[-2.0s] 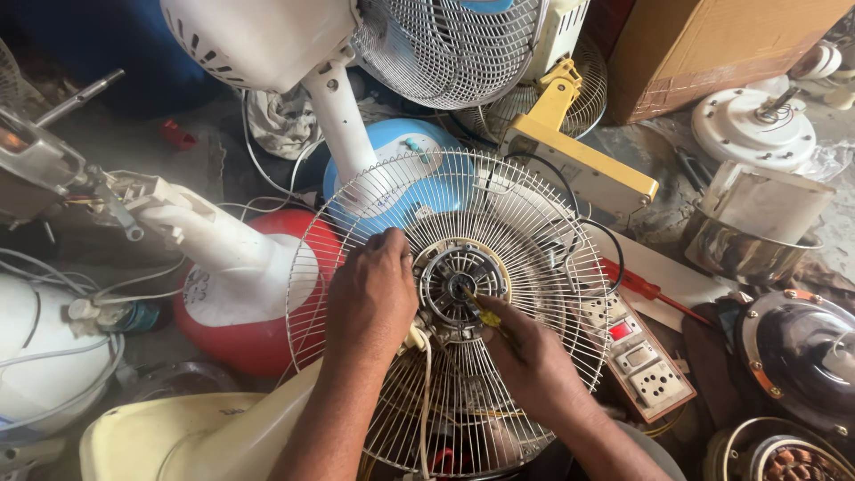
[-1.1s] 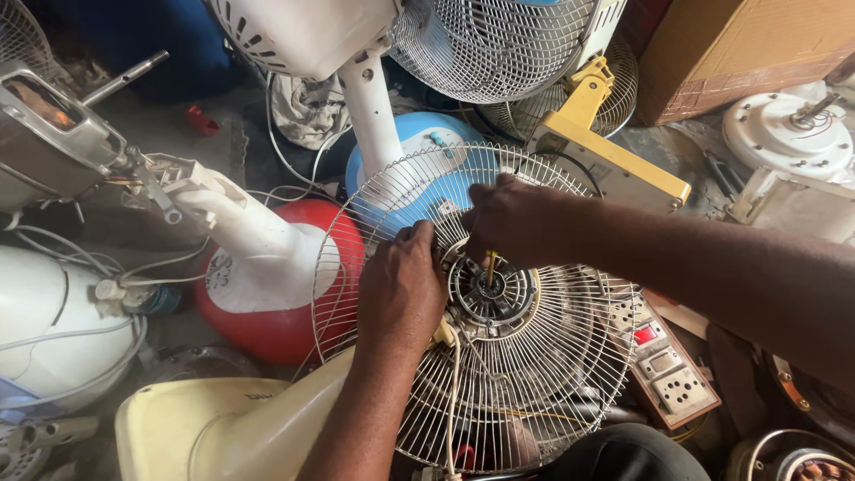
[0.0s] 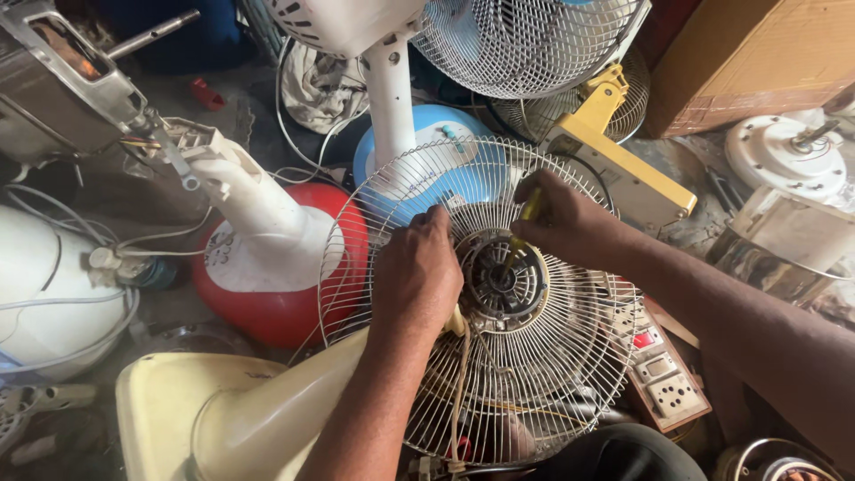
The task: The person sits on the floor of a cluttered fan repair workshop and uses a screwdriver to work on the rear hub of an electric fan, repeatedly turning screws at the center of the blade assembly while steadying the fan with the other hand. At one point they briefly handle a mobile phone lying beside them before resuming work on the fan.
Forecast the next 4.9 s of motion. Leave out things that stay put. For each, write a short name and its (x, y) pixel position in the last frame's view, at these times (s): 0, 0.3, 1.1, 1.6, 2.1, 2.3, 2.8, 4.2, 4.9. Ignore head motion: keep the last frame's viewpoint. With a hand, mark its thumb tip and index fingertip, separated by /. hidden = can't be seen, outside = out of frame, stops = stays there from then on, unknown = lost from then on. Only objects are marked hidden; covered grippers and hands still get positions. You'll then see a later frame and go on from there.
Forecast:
yellow-handled screwdriver: (524, 224) (468, 240) (513, 290) (546, 328) (583, 273) (591, 268) (587, 272) hidden (585, 335)
left hand: (435, 242)/(436, 230) (440, 245)/(433, 236) (450, 238)/(441, 231) (436, 213)/(420, 214) (432, 218)/(417, 222) (431, 222)/(418, 225) (430, 223)/(415, 226) (415, 214)/(408, 218) (411, 215)/(401, 217)
right hand: (508, 230)/(515, 200) (468, 259)/(440, 225) (495, 263)/(478, 246) (563, 379)/(544, 364) (591, 284)/(603, 263) (604, 270)/(617, 255) (602, 269)/(606, 258) (474, 282)/(464, 261) (601, 380)/(572, 356)

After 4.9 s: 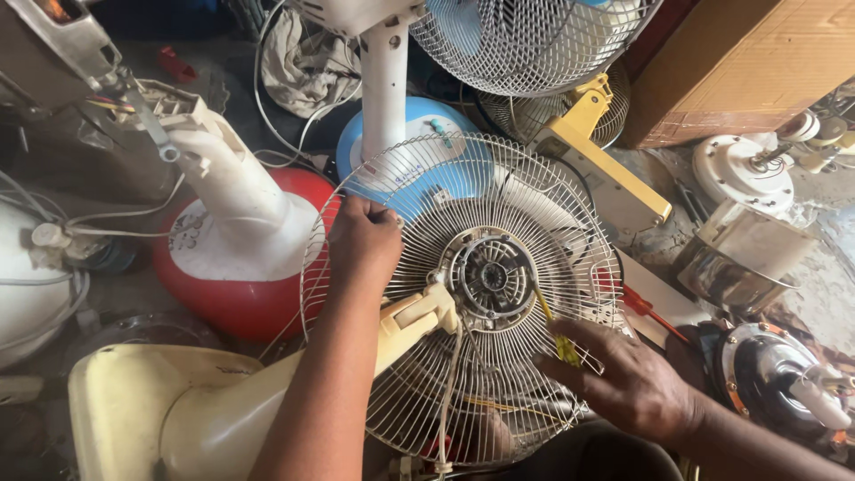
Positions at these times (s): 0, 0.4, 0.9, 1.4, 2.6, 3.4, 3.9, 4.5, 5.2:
yellow-handled screwdriver: (557, 334) (544, 325) (530, 307) (547, 283) (539, 284) (489, 276) (504, 294) (523, 317) (524, 323)
right hand: (570, 379)/(545, 354) (542, 347)/(543, 310) (528, 325)/(522, 296) (567, 290)/(553, 270) (556, 282)/(553, 294) (461, 255)/(465, 253) (454, 288)/(433, 265) (543, 364)/(533, 364) (533, 363)/(524, 336)

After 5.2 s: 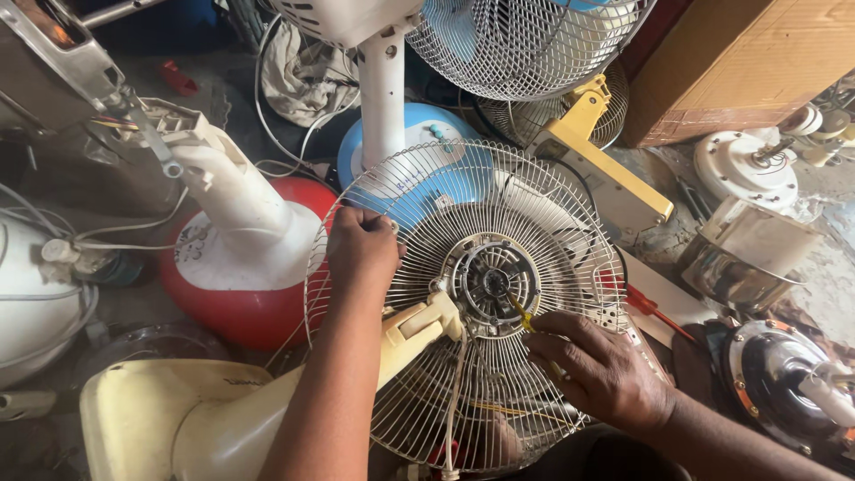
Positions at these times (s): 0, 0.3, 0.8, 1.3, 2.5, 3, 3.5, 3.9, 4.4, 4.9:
yellow-handled screwdriver: (529, 323) (551, 307) (486, 260) (515, 300) (513, 307) (541, 278) (549, 299) (541, 303) (517, 302) (544, 258)
left hand: (384, 214)/(379, 221) (389, 221)/(380, 206) (474, 231)/(478, 229) (449, 226)/(453, 218) (441, 219)/(444, 222) (467, 248)/(468, 239) (466, 247)/(467, 244) (466, 249)/(468, 244) (474, 262)/(480, 239) (476, 267)/(484, 240)
right hand: (538, 363)/(529, 336) (556, 338)/(563, 318) (504, 289)/(503, 278) (533, 317)/(520, 312) (525, 321)/(513, 311) (543, 286)/(535, 277) (543, 314)/(542, 292) (536, 314)/(539, 293) (530, 308)/(516, 302) (535, 273)/(529, 258)

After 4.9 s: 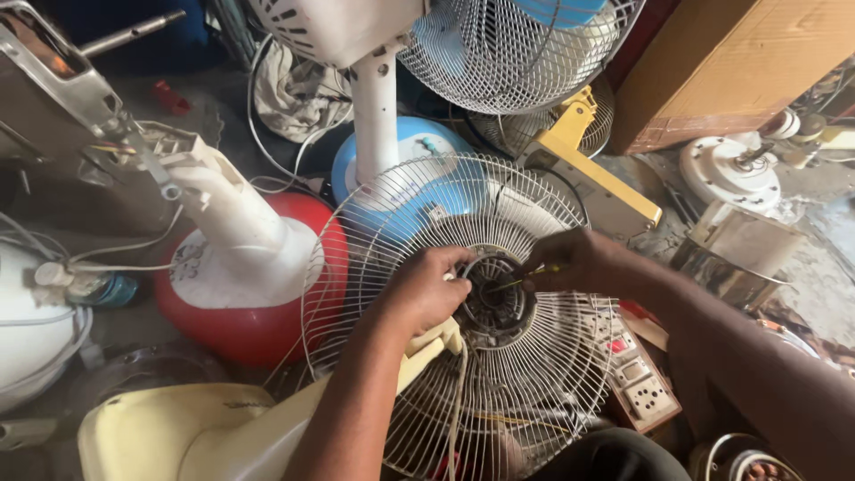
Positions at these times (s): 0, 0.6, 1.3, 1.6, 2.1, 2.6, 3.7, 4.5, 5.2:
yellow-handled screwdriver: (534, 273) (540, 279) (549, 288) (537, 288) (537, 280) (525, 305) (536, 304) (537, 314) (533, 302)
left hand: (467, 285)/(475, 257) (458, 289)/(460, 278) (463, 283)/(468, 262) (458, 284)/(463, 264) (458, 285)/(465, 266) (462, 280)/(464, 259) stops
right hand: (526, 288)/(520, 273) (490, 300)/(468, 274) (559, 298)/(547, 283) (543, 292)/(536, 278) (544, 287)/(531, 272) (532, 311)/(534, 301) (543, 322)/(533, 300) (541, 323)/(527, 306) (548, 318)/(531, 296)

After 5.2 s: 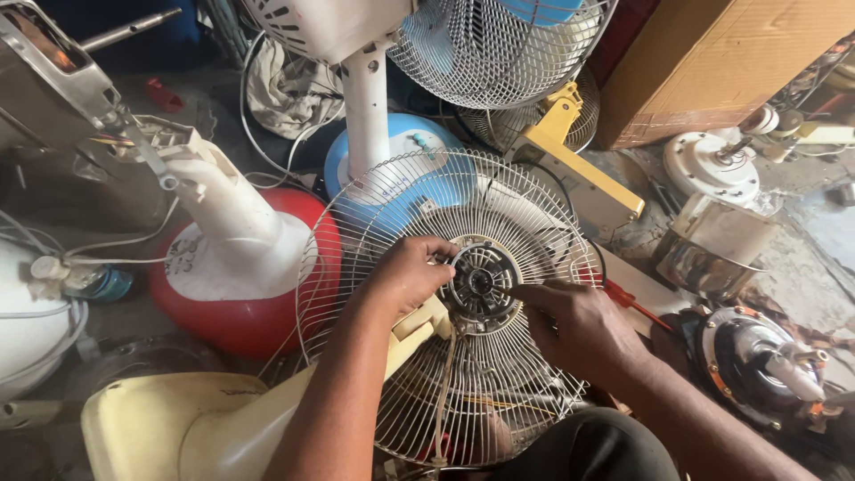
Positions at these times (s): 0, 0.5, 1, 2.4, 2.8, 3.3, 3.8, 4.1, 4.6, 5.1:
yellow-handled screwdriver: (521, 297) (528, 294) (520, 282) (525, 252) (541, 265) (524, 279) (516, 263) (541, 259) (519, 276) (526, 286)
right hand: (536, 312)/(519, 291) (541, 303)/(518, 287) (538, 298)/(512, 289) (528, 268)/(518, 256) (533, 279)/(520, 261) (528, 289)/(505, 276) (514, 278)/(502, 269) (534, 272)/(522, 256) (529, 286)/(509, 276) (526, 289)/(513, 281)

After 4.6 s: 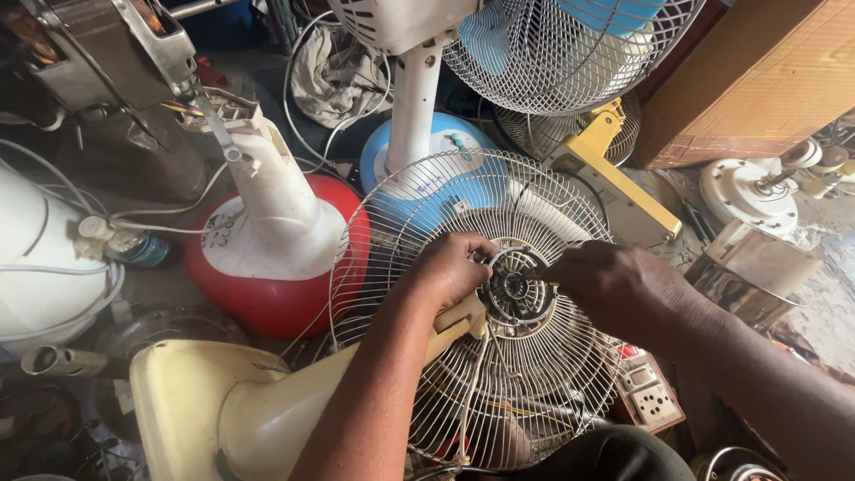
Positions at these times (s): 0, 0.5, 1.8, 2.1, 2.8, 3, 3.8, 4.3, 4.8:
yellow-handled screwdriver: (550, 281) (557, 291) outside outside outside outside outside outside outside
right hand: (560, 291)/(540, 280) (556, 294)/(543, 285) outside outside outside outside outside outside outside

